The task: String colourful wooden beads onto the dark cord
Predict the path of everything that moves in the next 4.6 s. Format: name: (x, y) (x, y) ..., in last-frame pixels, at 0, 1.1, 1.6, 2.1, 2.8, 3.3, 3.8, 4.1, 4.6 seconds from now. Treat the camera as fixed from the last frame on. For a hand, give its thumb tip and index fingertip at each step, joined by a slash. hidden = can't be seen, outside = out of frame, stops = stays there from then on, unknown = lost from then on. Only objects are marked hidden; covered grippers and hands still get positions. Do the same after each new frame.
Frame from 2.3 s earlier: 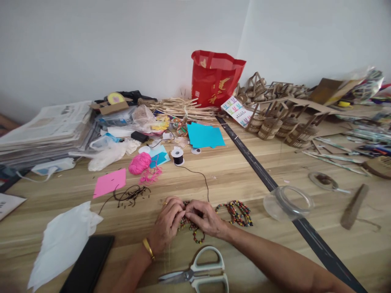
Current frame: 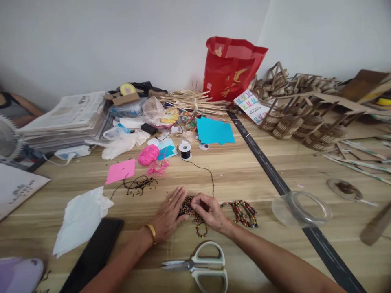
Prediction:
left hand: (189, 216)/(189, 192) (187, 216)/(192, 197) (182, 240)/(182, 203) (192, 230)/(188, 201) (187, 246)/(182, 203) (192, 235)/(188, 198) (199, 240)/(193, 191) (200, 235)/(194, 189) (188, 225)/(189, 225)

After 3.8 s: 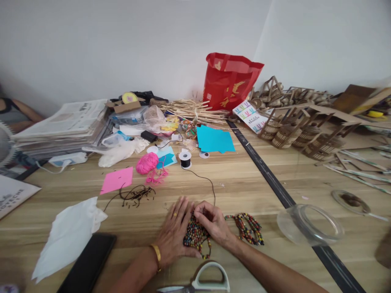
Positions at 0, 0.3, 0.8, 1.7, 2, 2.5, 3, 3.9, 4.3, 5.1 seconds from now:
dark cord strung with colourful beads: (205, 256) (206, 255) (202, 253) (208, 268) stops
left hand: (200, 260)/(194, 203) (202, 255)/(194, 201) (189, 242)/(189, 243) outside (200, 284)/outside (205, 234)/(206, 240) (209, 229)/(212, 233) (206, 230)/(210, 237) (198, 228)/(199, 238) (194, 232)/(195, 239)
right hand: (195, 213)/(196, 217) (195, 212)/(197, 217) (194, 213)/(197, 218) (223, 252)/(230, 262) (219, 243)/(223, 251) (208, 217)/(212, 222) (208, 214)/(212, 219) (207, 216)/(211, 219) (206, 217)/(210, 221) (202, 223)/(201, 227)

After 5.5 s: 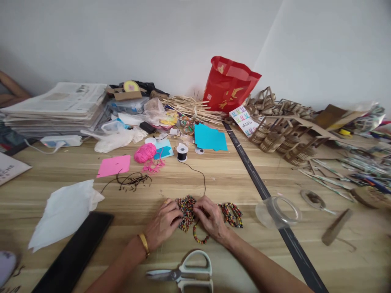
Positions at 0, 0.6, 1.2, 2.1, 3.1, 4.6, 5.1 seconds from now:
small wooden bead: hidden hidden hidden (186, 219) (187, 210) (187, 216) (187, 216)
left hand: (181, 218)/(184, 220) (187, 232)/(186, 235) (187, 229)/(189, 233) (185, 218)/(188, 221) (187, 209)/(187, 212) (187, 216)/(186, 218) (188, 217)/(186, 218)
right hand: (195, 208)/(193, 211) (194, 210)/(192, 210) (194, 209)/(193, 213) (195, 211)/(193, 215) (196, 214)/(195, 217) (192, 219)/(191, 221) (192, 218)/(191, 221)

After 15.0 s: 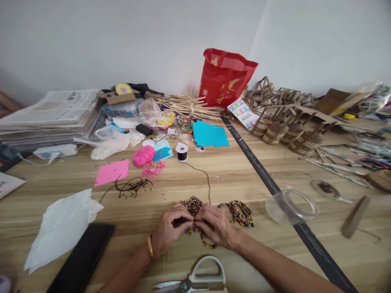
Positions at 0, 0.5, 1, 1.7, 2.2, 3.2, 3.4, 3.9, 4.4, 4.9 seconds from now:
small wooden bead: hidden hidden hidden hidden hidden hidden (194, 225) (192, 217) stops
left hand: (194, 222)/(194, 223) (193, 222)/(192, 225) (196, 225)/(193, 230) (196, 223)/(192, 228) (194, 221)/(194, 225) (194, 228)/(196, 232) (193, 224)/(196, 228) (190, 218)/(192, 220) stops

